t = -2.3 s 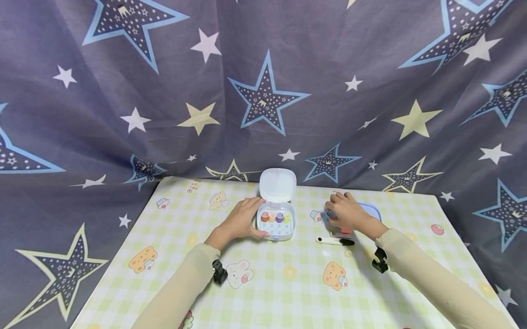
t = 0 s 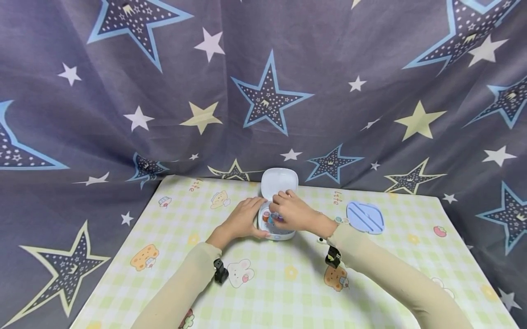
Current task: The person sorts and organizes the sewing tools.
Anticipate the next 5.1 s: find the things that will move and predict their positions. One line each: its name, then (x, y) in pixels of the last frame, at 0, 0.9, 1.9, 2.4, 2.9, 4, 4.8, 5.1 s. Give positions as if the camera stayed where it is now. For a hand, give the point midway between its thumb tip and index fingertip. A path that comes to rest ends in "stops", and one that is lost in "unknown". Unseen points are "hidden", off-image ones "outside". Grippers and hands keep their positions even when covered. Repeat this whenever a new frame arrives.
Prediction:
right hand: (267, 216) (261, 220) (259, 220) (262, 217) (283, 204) (328, 216) stops

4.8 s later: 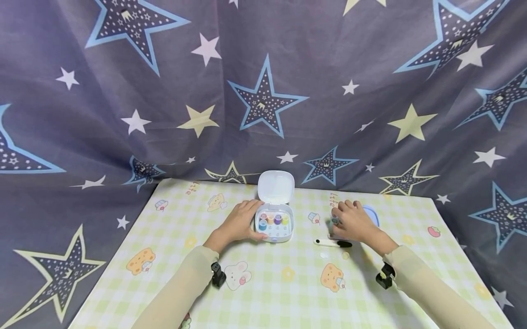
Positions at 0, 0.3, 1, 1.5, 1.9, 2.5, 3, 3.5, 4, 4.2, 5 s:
green thread spool: (335, 221) (335, 221) (336, 221) (335, 220) (336, 221) (335, 220) (332, 219) (322, 216) (304, 214) (296, 214) (278, 221)
right hand: (327, 220) (327, 220) (327, 219) (327, 219) (328, 219) (328, 220) (325, 218) (314, 214) (295, 212) (289, 214) (272, 219)

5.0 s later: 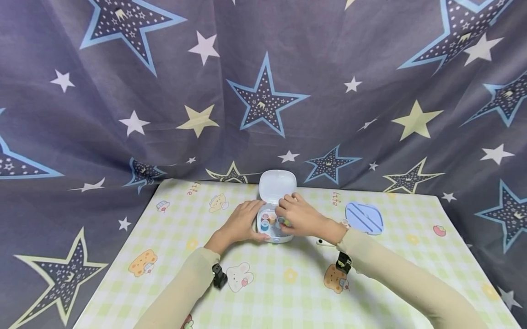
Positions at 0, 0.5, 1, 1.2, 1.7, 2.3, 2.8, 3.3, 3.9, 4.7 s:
right hand: (274, 220) (268, 223) (265, 223) (265, 224) (264, 222) (263, 222) (263, 222) (263, 222) (270, 217) (308, 213)

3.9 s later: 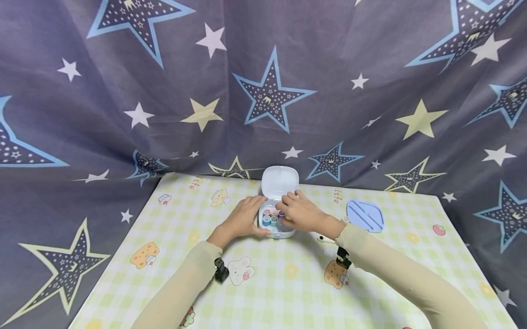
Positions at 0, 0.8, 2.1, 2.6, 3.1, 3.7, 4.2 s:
grey-beige thread spool: hidden hidden (346, 220) (346, 220) (345, 220) (344, 218) (326, 211)
right hand: (272, 213) (310, 210) (337, 219) (338, 221) (338, 221) (340, 222) (321, 209)

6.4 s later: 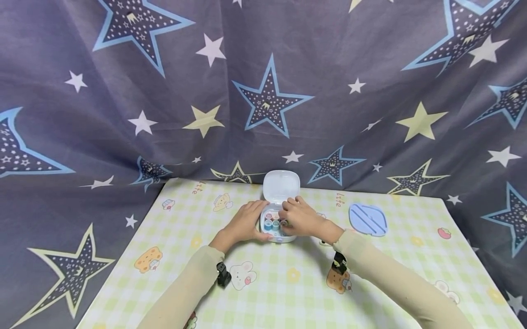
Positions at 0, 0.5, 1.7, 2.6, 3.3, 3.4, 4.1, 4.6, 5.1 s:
pink thread spool: (349, 234) (349, 234) (346, 231) (345, 230) (342, 223) (338, 220) (315, 205) (299, 207) (295, 219)
right hand: (277, 223) (301, 211) (335, 232) (337, 230) (332, 222) (329, 220) (309, 203) (293, 205) (288, 218)

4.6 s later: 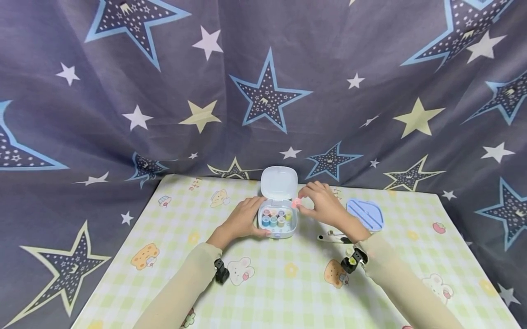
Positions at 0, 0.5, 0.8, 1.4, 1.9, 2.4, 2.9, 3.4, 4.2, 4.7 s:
pink thread spool: (296, 203) (293, 215) (292, 218) (289, 220) stops
right hand: (291, 201) (286, 214) (285, 217) (282, 219) (282, 220) (281, 221) (281, 221) (281, 218) (336, 195) (352, 205)

